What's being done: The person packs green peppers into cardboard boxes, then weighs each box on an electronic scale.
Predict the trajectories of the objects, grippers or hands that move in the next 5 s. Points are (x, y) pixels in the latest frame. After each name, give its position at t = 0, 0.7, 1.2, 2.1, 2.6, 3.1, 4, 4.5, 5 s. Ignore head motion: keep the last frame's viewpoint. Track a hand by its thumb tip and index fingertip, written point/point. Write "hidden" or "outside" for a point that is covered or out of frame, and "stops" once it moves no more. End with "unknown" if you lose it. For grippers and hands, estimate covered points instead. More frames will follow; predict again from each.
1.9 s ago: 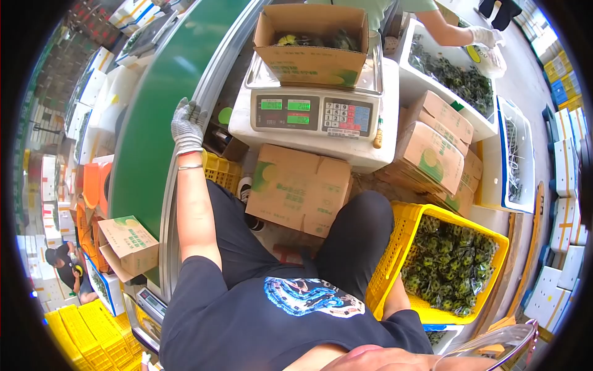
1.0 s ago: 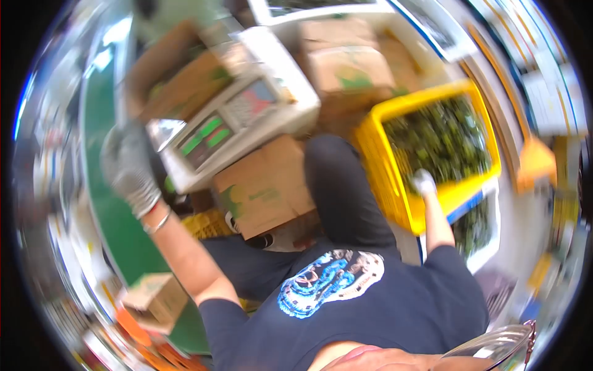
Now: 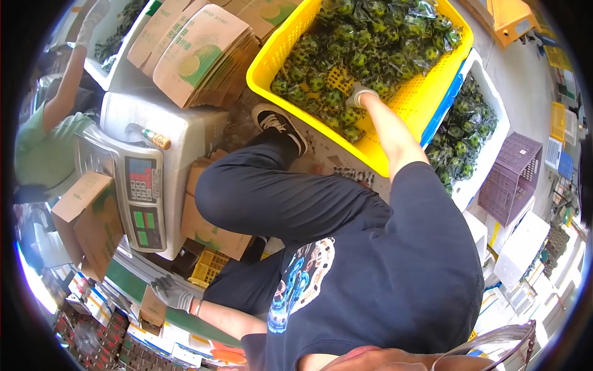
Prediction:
plastic-wrapped green pepper: hidden hidden hidden hidden (353, 134) (148, 253) (208, 239) (186, 279) (186, 279)
plastic-wrapped green pepper: hidden hidden hidden (316, 104) (336, 119) (125, 181) (80, 256) (80, 256) (65, 256)
left hand: (155, 289)/(151, 281) (160, 282)/(153, 274) (161, 286)/(154, 276) (159, 278)/(154, 265) (158, 286)/(148, 271) (121, 286)/(107, 292) (121, 291)/(110, 298) (115, 284)/(101, 290) (114, 277)/(97, 285)
right hand: (349, 103)/(354, 89) (337, 119)/(324, 111) (340, 116)/(335, 114) (328, 117)/(316, 107) (337, 129)/(328, 117) (139, 194)/(112, 154) (203, 234)/(195, 217) (76, 271)/(69, 263) (59, 248)/(56, 246)

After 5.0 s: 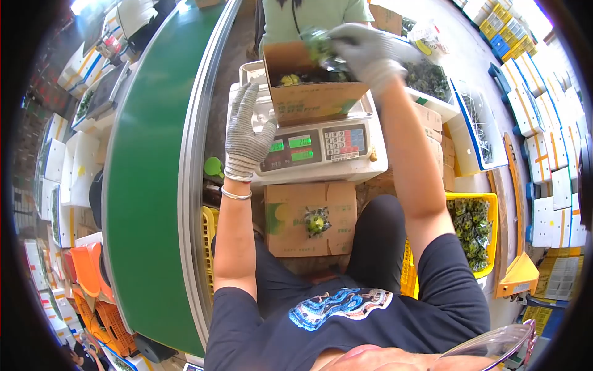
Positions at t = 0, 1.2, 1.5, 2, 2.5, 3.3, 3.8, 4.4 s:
plastic-wrapped green pepper: (317, 222) (311, 176) (316, 199) (363, 72) (323, 73) hidden hidden hidden
plastic-wrapped green pepper: (324, 48) (288, 218) stops
plastic-wrapped green pepper: hidden hidden hidden hidden hidden hidden (314, 69) (313, 224)
left hand: (270, 118)/(257, 85) (272, 121)/(261, 87) (277, 121)/(265, 88) (279, 117)/(267, 82) (274, 110)/(252, 74) (291, 95)/(274, 68) (292, 96)/(284, 68) (282, 101)/(269, 77)
right hand: (335, 43)/(328, 35) (351, 98)/(342, 94) (312, 206)/(314, 189) (353, 78)/(362, 57) (382, 59)/(377, 45) (319, 78)/(321, 66) (322, 83)/(319, 67) (332, 230)/(332, 213)

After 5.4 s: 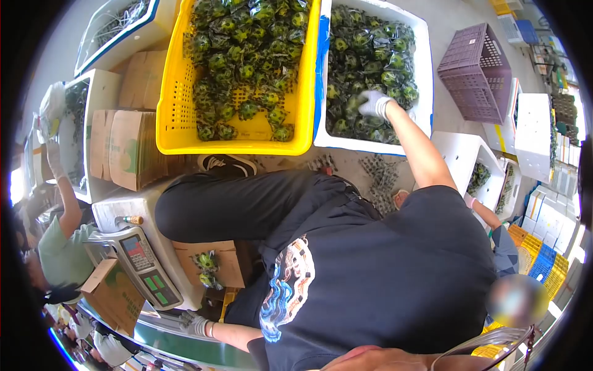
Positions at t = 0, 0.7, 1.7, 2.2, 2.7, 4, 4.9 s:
open printed cardboard box: (113, 295) (113, 295) (113, 295) (113, 295) (113, 295) (111, 297) (205, 370)
plastic-wrapped green pepper: hidden (363, 83) (296, 29) (107, 343) (111, 345) hidden hidden
left hand: (180, 325)/(177, 320) (178, 323)/(175, 316) (159, 347)/(154, 352) (134, 333)/(124, 344) (140, 348)/(136, 357) (122, 337)/(119, 331) (199, 368)/outside
right hand: (360, 112)/(358, 100) (354, 90)/(362, 84) (280, 34)/(289, 18) (103, 336)/(98, 337) (98, 349)/(92, 340) (108, 287)/(85, 289) (207, 347)/(194, 349)

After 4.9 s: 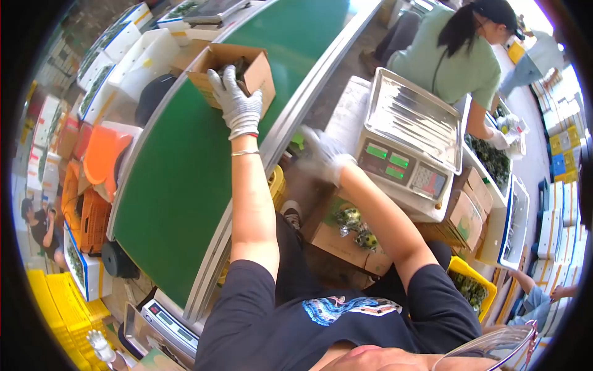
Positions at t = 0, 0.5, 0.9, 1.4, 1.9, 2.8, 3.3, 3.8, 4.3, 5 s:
folding printed cardboard box: (352, 237) (352, 237) (352, 237) (362, 227) (375, 214) (387, 236) (383, 243) (381, 244) (383, 237) (389, 243)
plastic-wrapped green pepper: (348, 219) (359, 232) (377, 233) (405, 237) (433, 239) (438, 233) (438, 234) (439, 235) (439, 237) (434, 250)
plastic-wrapped green pepper: (367, 238) (370, 242) (379, 243) (398, 249) (417, 254) (421, 251) (422, 254) (423, 256) (424, 259) (419, 272)
left hand: (260, 89)/(232, 65) (350, 168)/(342, 149) (350, 229)/(337, 208) (347, 224)/(331, 209) (346, 233)/(347, 216) (365, 258)/(363, 233) (376, 268)/(373, 238) (384, 278)/(380, 259) (372, 245)/(356, 221) (388, 251)/(386, 237)
right hand: (302, 165)/(302, 129) (359, 242)/(358, 222) (380, 243)/(383, 227) (380, 244)/(386, 231) (431, 243)/(433, 230) (434, 232)/(432, 224) (417, 254)/(426, 234) (412, 253)/(420, 238) (430, 245)/(439, 230) (423, 270)/(426, 252)

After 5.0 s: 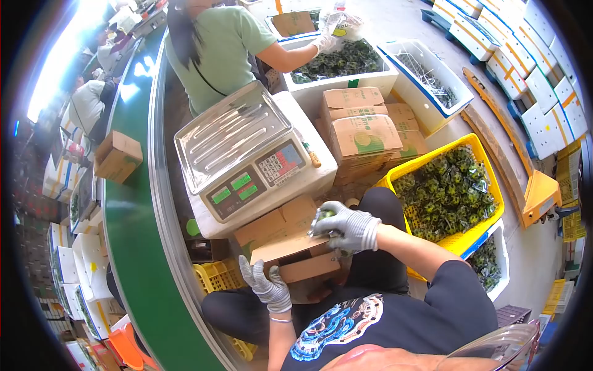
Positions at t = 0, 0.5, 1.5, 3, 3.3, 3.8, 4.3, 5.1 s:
folding printed cardboard box: (289, 249) (294, 255) (295, 258) (321, 202) (431, 172) (454, 209) (442, 226) (419, 192)
handful of wrapped green peppers: hidden hidden hidden (446, 294) (445, 295) (437, 287) (487, 242) (415, 198)
left hand: (275, 267)/(261, 260) (277, 253)/(272, 249) (291, 253)/(292, 231) (359, 205)/(365, 190) (428, 180)/(431, 174) (431, 204)/(436, 198) (425, 213)/(429, 207) (402, 202)/(414, 197)
right hand: (333, 243)/(315, 231) (317, 256)/(317, 227) (316, 254)/(319, 224) (435, 297)/(453, 288) (437, 299)/(450, 290) (434, 289)/(444, 280) (489, 254)/(494, 237) (436, 268)/(443, 268)

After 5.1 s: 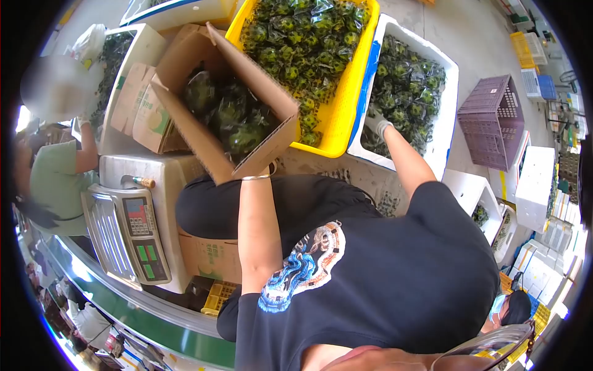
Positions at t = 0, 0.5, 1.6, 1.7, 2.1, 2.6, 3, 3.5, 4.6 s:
folding printed cardboard box: (225, 104) (268, 99) (119, 275) (130, 293) (158, 309) (167, 283) (166, 288) (99, 303) (103, 308)
handful of wrapped green peppers: (227, 113) (252, 100) (147, 255) (151, 268) (174, 288) (188, 266) (185, 269) hidden hidden
handful of wrapped green peppers: (372, 121) (413, 94) (125, 272) (134, 290) (163, 307) (170, 280) (174, 285) (110, 290) hidden
plastic-wrapped green pepper: hidden hidden hidden hidden (379, 126) (146, 263) (144, 289) (98, 308) (101, 316)
left hand: (216, 137)/(227, 113) (220, 132)/(230, 108) (138, 273)/(120, 245) (143, 277)/(127, 253) (163, 290)/(151, 274) (175, 285)/(162, 268) (176, 294)/(162, 278) (120, 330)/(105, 313) (147, 319)/(142, 320)
right hand: (356, 119)/(367, 108) (423, 82)/(406, 77) (350, 128)/(355, 123) (349, 128)/(355, 124) (362, 118)/(369, 120) (165, 271)/(124, 199) (167, 286)/(134, 270) (117, 260)/(85, 244) (88, 291)/(82, 294)

